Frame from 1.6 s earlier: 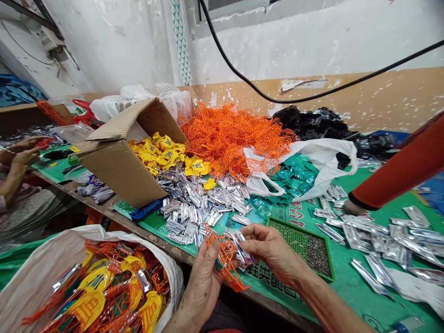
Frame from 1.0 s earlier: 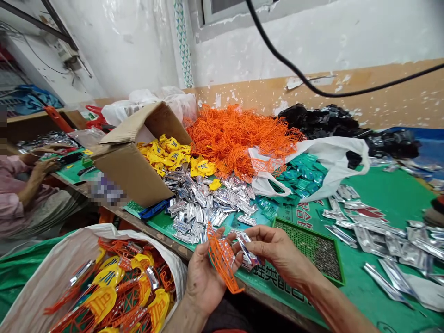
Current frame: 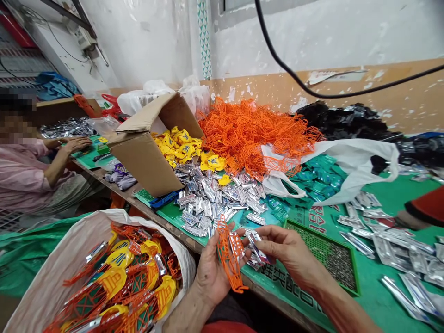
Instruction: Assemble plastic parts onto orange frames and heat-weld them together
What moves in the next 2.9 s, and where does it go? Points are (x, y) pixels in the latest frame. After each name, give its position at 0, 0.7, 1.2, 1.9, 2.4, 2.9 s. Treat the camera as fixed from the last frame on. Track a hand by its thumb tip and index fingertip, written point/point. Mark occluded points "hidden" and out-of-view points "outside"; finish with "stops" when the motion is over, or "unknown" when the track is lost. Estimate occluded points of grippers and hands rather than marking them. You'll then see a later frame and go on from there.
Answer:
orange plastic lattice frame: (230, 256) (237, 256) (233, 255) (228, 245) (224, 240) (228, 234)
left hand: (220, 229)/(233, 226) (227, 234)/(231, 235) (224, 232)/(229, 229) (221, 219)/(230, 217) (219, 221)/(229, 217) (220, 224)/(233, 218)
right hand: (253, 242)/(252, 240) (254, 242)/(251, 239) (250, 246)/(249, 242) (259, 224)/(255, 227) (239, 178)/(240, 174) (252, 174)/(254, 171)

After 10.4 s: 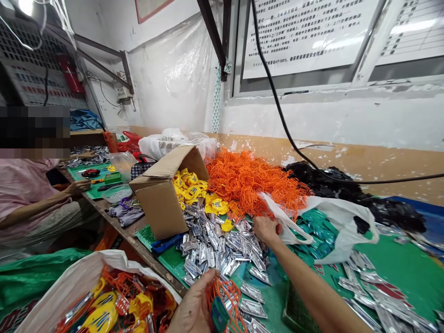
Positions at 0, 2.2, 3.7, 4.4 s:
orange plastic lattice frame: (225, 305) (232, 280) (236, 268) (235, 268)
teal plastic insert: (220, 314) hidden (237, 269) (237, 268)
left hand: (217, 269)/(220, 272) (238, 286)/(239, 265) (230, 298)/(240, 284) (225, 294)/(237, 284)
right hand: (252, 225)/(254, 220) (247, 288)/(245, 294) (250, 290)/(246, 290) (250, 286)/(243, 286)

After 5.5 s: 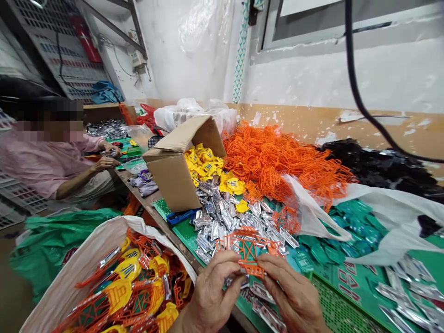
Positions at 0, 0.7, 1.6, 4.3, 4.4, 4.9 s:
orange plastic lattice frame: (248, 252) (248, 252) (247, 257) outside outside outside
teal plastic insert: (249, 252) (248, 249) (247, 257) outside outside outside
left hand: (238, 277)/(245, 270) (234, 278)/(243, 280) (236, 276)/(247, 280) (271, 326)/(275, 325) (273, 330)/(278, 326) outside
right hand: (265, 274)/(257, 266) (265, 277)/(254, 268) (260, 279)/(249, 276) outside outside (418, 276)/(436, 258)

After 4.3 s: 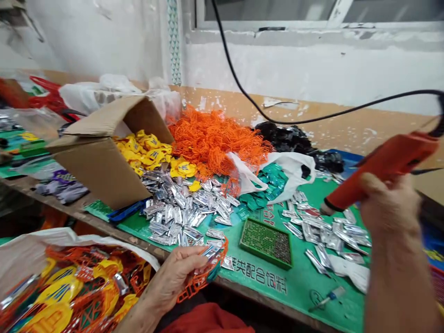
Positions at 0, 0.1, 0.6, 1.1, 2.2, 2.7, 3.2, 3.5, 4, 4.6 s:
orange plastic lattice frame: (203, 273) (207, 274) (223, 282) (225, 282) (228, 285) (224, 285) (225, 284) (225, 286) (223, 285) (229, 274)
orange corded electric tool: (378, 171) (365, 171) (318, 193) (311, 197) (343, 192) (329, 208) (325, 209) (327, 210) (339, 216) (324, 201)
teal plastic insert: (213, 272) (216, 275) (231, 284) (234, 286) (236, 286) hidden hidden hidden hidden (238, 275)
left hand: (213, 259)/(218, 259) (214, 261)/(221, 258) (232, 268)/(235, 273) (233, 268)/(237, 277) (235, 272)/(227, 282) (233, 274)/(241, 278) (236, 273)/(244, 277) (237, 276)/(243, 282) (235, 272)/(240, 276) (233, 261)/(238, 269)
right hand: (356, 173)/(374, 165) (346, 172)/(360, 165) (289, 194)/(297, 183) (284, 199)/(293, 188) (298, 199)/(306, 184) (282, 225)/(290, 190) (272, 228)/(279, 194) (270, 230)/(275, 194) (278, 231)/(284, 192) (290, 203)/(302, 194)

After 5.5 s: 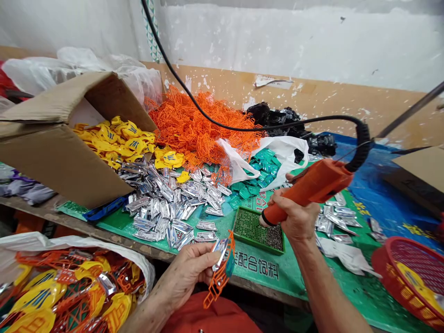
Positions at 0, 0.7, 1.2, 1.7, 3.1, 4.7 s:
orange plastic lattice frame: (221, 269) (232, 257) (237, 256) (232, 258) (230, 266) (253, 253)
orange corded electric tool: (307, 191) (349, 181) (349, 208) (341, 210) (311, 214) hidden
left hand: (226, 254)/(226, 264) (231, 248)/(225, 248) (238, 251)/(233, 249) (230, 248)/(227, 247) (229, 250)/(226, 249) (234, 271)/(237, 272)
right hand: (276, 195)/(282, 194) (297, 194)/(303, 176) (282, 231)/(289, 187) (272, 231)/(276, 190) (241, 243)/(247, 213) unknown

